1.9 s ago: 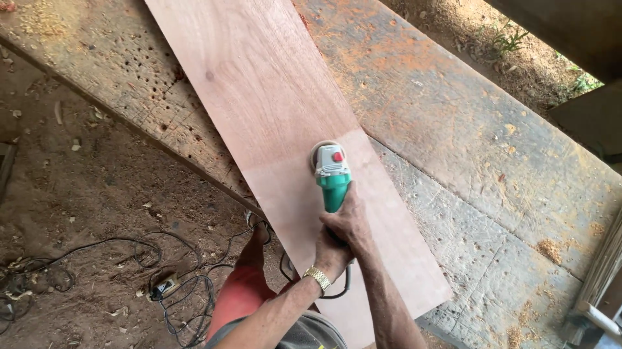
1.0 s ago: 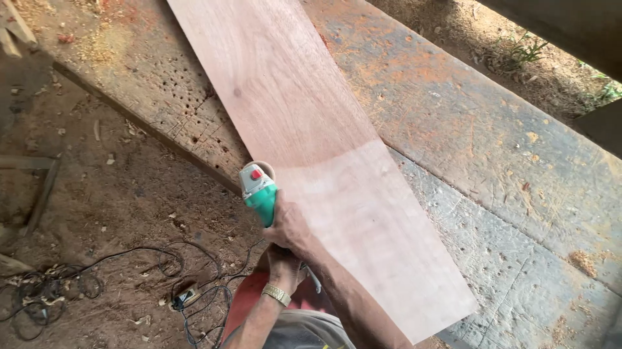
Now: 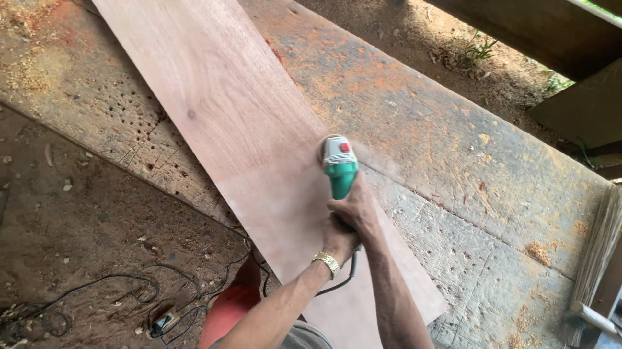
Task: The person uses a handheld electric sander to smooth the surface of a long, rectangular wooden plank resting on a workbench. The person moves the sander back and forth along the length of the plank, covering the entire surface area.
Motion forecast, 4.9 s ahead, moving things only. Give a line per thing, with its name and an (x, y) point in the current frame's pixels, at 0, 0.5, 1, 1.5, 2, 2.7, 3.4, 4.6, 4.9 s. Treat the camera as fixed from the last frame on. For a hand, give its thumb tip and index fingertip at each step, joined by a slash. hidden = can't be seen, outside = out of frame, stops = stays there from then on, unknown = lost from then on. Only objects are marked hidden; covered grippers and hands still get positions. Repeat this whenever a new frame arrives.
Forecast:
green and silver corded electric sander: (341, 175) (306, 192) (255, 203) (245, 191) (320, 161) (280, 187) (207, 182) (301, 156) (263, 164)
left hand: (368, 223)/(358, 212) (339, 238)/(325, 223) (294, 244)/(283, 235) (281, 230)/(278, 221) (351, 206)/(337, 198) (311, 230)/(303, 223) (251, 218)/(248, 215) (331, 201)/(323, 189) (275, 199)/(286, 188)
right hand: (331, 202)/(352, 175) (298, 219)/(316, 194) (251, 230)/(266, 205) (245, 221)/(256, 191) (313, 189)/(331, 168) (274, 215)/(292, 189) (210, 210)/(222, 179) (292, 184)/(312, 163) (257, 195)/(276, 168)

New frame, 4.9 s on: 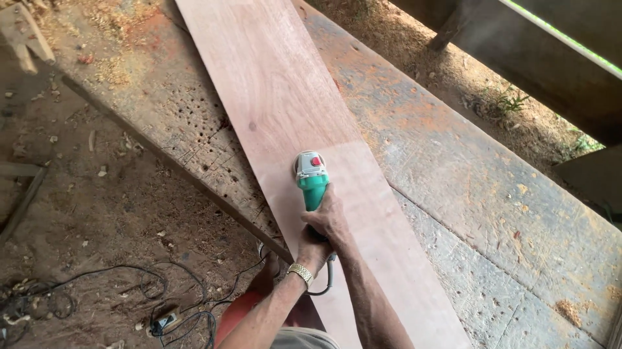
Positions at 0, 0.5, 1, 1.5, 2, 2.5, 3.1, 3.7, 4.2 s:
green and silver corded electric sander: (313, 187) (279, 178) (288, 181) (366, 169) (352, 173) (271, 181) (362, 169) (332, 181) (281, 180)
left hand: (320, 222)/(330, 212) (301, 221)/(301, 215) (318, 226)/(311, 212) (382, 214)/(381, 204) (371, 217)/(366, 207) (301, 230)/(295, 223) (380, 217)/(372, 206) (354, 229)/(347, 216) (311, 228)/(301, 219)
right hand: (305, 216)/(324, 192) (270, 203)/(289, 182) (280, 201)/(298, 181) (353, 190)/(375, 175) (340, 193)/(359, 178) (269, 204)/(286, 182) (350, 192)/(372, 177) (323, 203)/(342, 187) (275, 202)/(291, 183)

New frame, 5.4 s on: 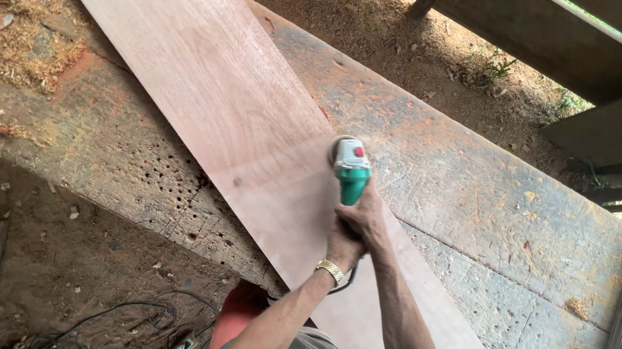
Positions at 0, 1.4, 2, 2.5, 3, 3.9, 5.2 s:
green and silver corded electric sander: (352, 178) (197, 198) (314, 165) (318, 172) (226, 195) (282, 161) (213, 178)
left hand: (373, 225)/(367, 210) (245, 244)/(236, 240) (335, 208)/(339, 201) (331, 214)/(336, 204) (259, 236)/(253, 226) (315, 206)/(308, 196) (253, 223)/(246, 214)
right hand: (339, 204)/(360, 179) (192, 227)/(217, 190) (304, 191)/(326, 172) (307, 199)/(328, 180) (219, 225)/(235, 198) (275, 191)/(294, 167) (203, 210)/(220, 183)

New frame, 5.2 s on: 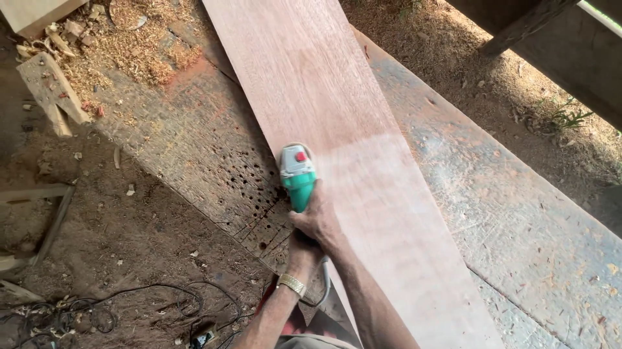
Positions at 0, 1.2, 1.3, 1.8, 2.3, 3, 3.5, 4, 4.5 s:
green and silver corded electric sander: (299, 183) (409, 166) (391, 166) (309, 175) (292, 163) (410, 154) (356, 154) (269, 150) (343, 136)
left hand: (326, 232)/(318, 222) (420, 214)/(419, 205) (404, 213)/(404, 203) (329, 218)/(328, 210) (324, 209)/(318, 202) (428, 207)/(419, 193) (383, 203)/(371, 192) (294, 198)/(295, 191) (356, 176)/(360, 171)
right hand: (294, 213)/(310, 190) (394, 186)/(417, 166) (378, 189)/(401, 169) (303, 203)/(321, 179) (288, 192)/(304, 167) (395, 176)/(417, 154) (346, 178)/(366, 163) (269, 177)/(284, 152) (335, 160)/(355, 141)

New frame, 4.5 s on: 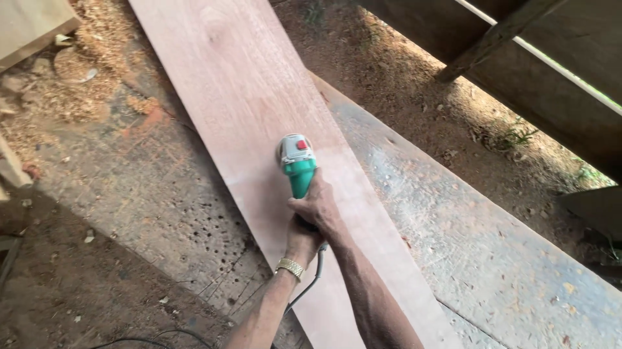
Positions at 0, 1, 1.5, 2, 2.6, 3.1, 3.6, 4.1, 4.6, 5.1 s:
green and silver corded electric sander: (300, 172) (291, 175) (222, 173) (285, 158) (357, 162) (296, 157) (229, 153) (319, 144) (343, 154) (251, 149)
left hand: (317, 212)/(322, 205) (313, 215)/(314, 206) (257, 213)/(260, 208) (308, 200)/(309, 194) (383, 210)/(377, 198) (315, 198)/(313, 188) (270, 197)/(257, 188) (335, 186)/(337, 179) (368, 206)/(360, 192) (283, 189)/(284, 182)
right hand: (293, 199)/(312, 177) (283, 202)/(302, 180) (219, 203)/(238, 176) (280, 186)/(299, 162) (345, 187)/(366, 159) (287, 183)/(306, 164) (227, 183)/(247, 158) (310, 171)/(330, 150) (331, 178)/(351, 154) (247, 178)/(264, 153)

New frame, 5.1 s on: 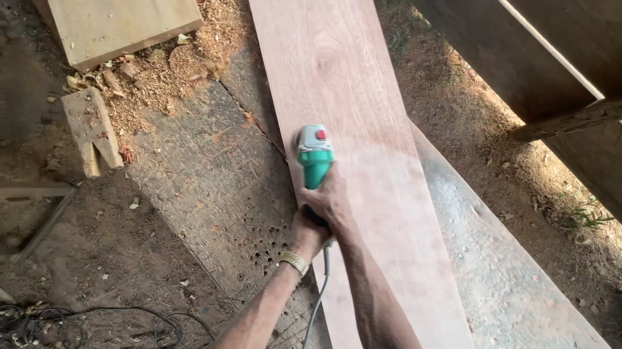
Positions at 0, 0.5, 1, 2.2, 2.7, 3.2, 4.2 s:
green and silver corded electric sander: (315, 162) (329, 153) (423, 172) (296, 134) (384, 156) (415, 174) (273, 174)
left hand: (337, 210)/(338, 202) (340, 197)/(342, 189) (433, 231)/(425, 215) (323, 189)/(316, 179) (394, 211)/(389, 199) (427, 232)/(416, 213) (303, 232)/(290, 204)
right hand: (305, 191)/(326, 169) (317, 179)/(339, 161) (405, 194)/(431, 177) (287, 162)/(310, 144) (370, 180)/(394, 165) (397, 194)/(423, 181) (263, 206)/(281, 178)

